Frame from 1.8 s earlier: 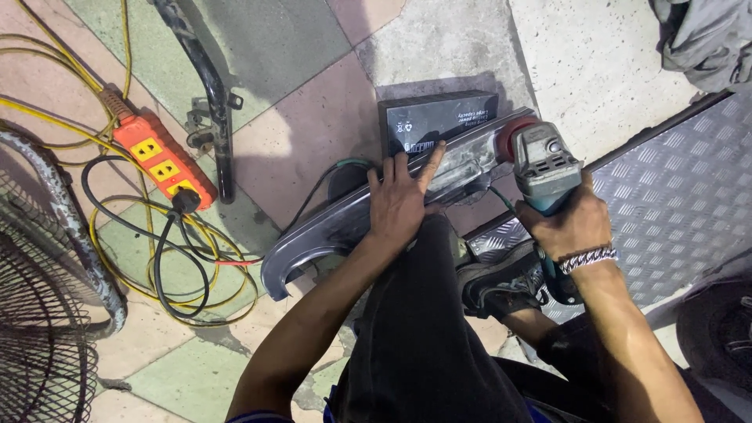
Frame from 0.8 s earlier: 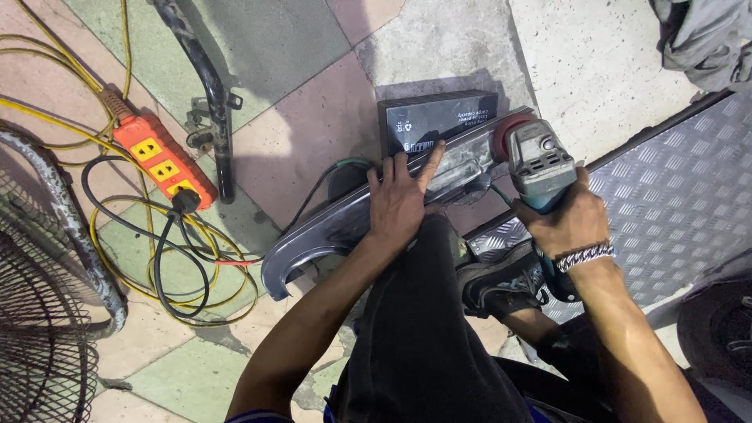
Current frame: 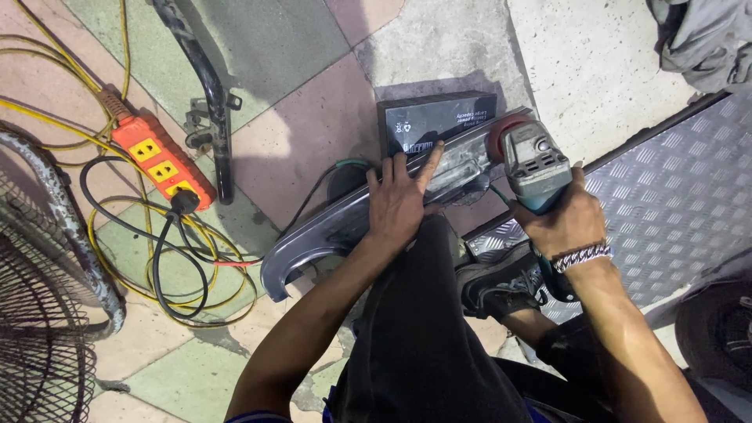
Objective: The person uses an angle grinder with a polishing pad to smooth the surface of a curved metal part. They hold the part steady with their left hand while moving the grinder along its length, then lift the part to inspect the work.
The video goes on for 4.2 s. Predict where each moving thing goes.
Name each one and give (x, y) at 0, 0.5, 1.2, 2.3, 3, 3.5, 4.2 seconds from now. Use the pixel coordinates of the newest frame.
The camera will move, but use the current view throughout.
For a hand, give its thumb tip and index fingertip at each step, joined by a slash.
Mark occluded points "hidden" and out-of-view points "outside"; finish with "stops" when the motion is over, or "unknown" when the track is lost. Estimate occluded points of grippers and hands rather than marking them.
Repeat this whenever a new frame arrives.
teal angle grinder with red pad: (539, 181) (539, 184) (535, 219) (526, 224) (524, 222) (525, 222) (509, 226)
right hand: (506, 206)/(561, 175) (507, 209)/(554, 180) (505, 244)/(543, 218) (497, 251)/(537, 229) (498, 248)/(538, 223) (498, 247)/(537, 224) (484, 252)/(531, 218)

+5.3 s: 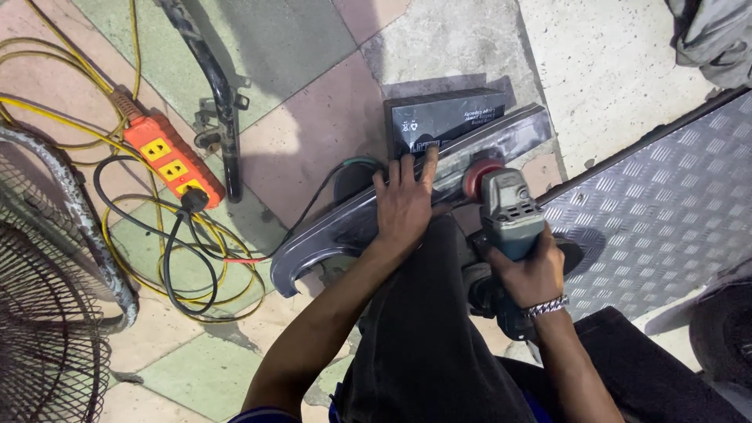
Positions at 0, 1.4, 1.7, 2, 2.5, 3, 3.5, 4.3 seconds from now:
teal angle grinder with red pad: (513, 227) (531, 216) (532, 216) (534, 214) (532, 212) (531, 209) stops
right hand: (485, 249)/(530, 224) (497, 234)/(539, 217) (497, 239)/(541, 219) (499, 235)/(543, 216) (500, 234)/(542, 214) (498, 230)/(539, 215) (499, 230)/(539, 213) (500, 226)/(548, 205)

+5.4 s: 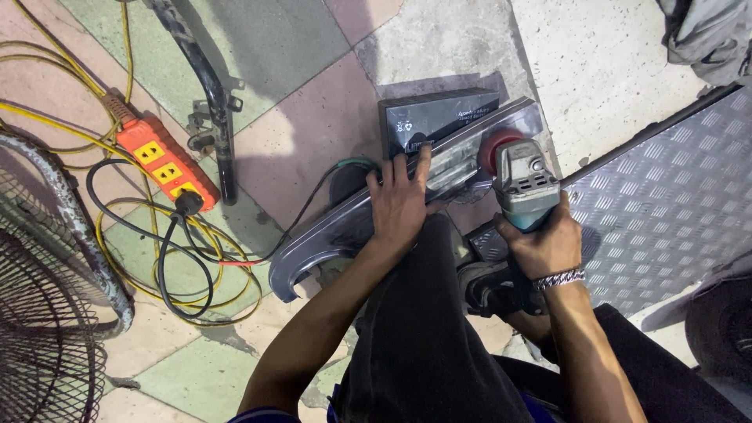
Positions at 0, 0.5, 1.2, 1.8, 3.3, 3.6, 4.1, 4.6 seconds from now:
teal angle grinder with red pad: (526, 196) (526, 204) (535, 210) (533, 213) (529, 235) (522, 232) (524, 231) (525, 227)
right hand: (494, 221)/(541, 201) (495, 225)/(545, 203) (503, 229)/(538, 212) (500, 234)/(543, 214) (500, 258)/(538, 237) (491, 254)/(529, 235) (493, 254)/(528, 235) (494, 249)/(531, 230)

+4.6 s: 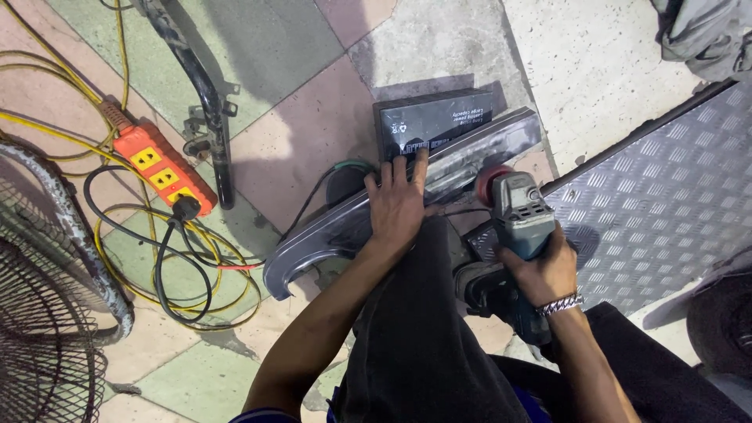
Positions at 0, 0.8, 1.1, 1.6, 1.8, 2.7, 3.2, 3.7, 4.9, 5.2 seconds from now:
teal angle grinder with red pad: (524, 228) (517, 226) (551, 208) (608, 221) (612, 221) (580, 220) (579, 211) (577, 207) stops
curved metal chain guard: (395, 195) (395, 195) (398, 197) (396, 211) (403, 214) (378, 184) (374, 187) stops
left hand: (432, 208)/(422, 150) (432, 209)/(422, 150) (437, 211)/(426, 151) (452, 226)/(448, 157) (441, 230)/(461, 162) (440, 200)/(460, 135) (435, 196)/(455, 133) stops
right hand: (493, 251)/(530, 232) (488, 250)/(528, 226) (522, 231)/(560, 208) (587, 236)/(604, 198) (591, 236)/(621, 201) (567, 237)/(596, 195) (566, 228)/(601, 185) stops

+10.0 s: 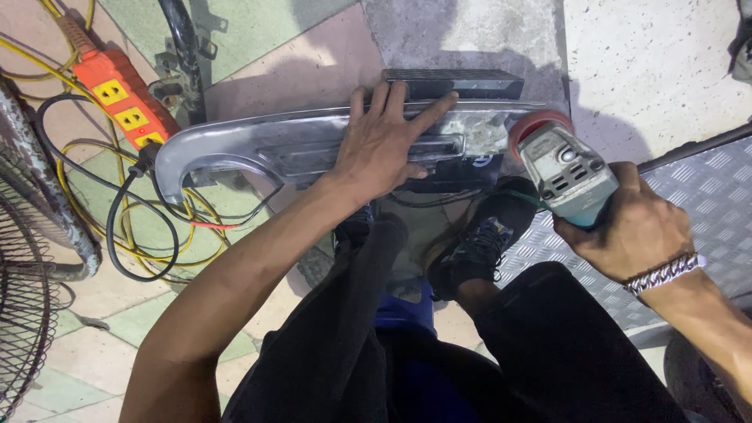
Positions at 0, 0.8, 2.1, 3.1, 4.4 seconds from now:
teal angle grinder with red pad: (583, 192) (585, 189) (599, 194) (601, 189) (582, 213)
right hand: (568, 217)/(617, 175) (568, 215)/(620, 175) (580, 219)/(633, 181) (576, 214)/(632, 175) (570, 236)/(618, 194)

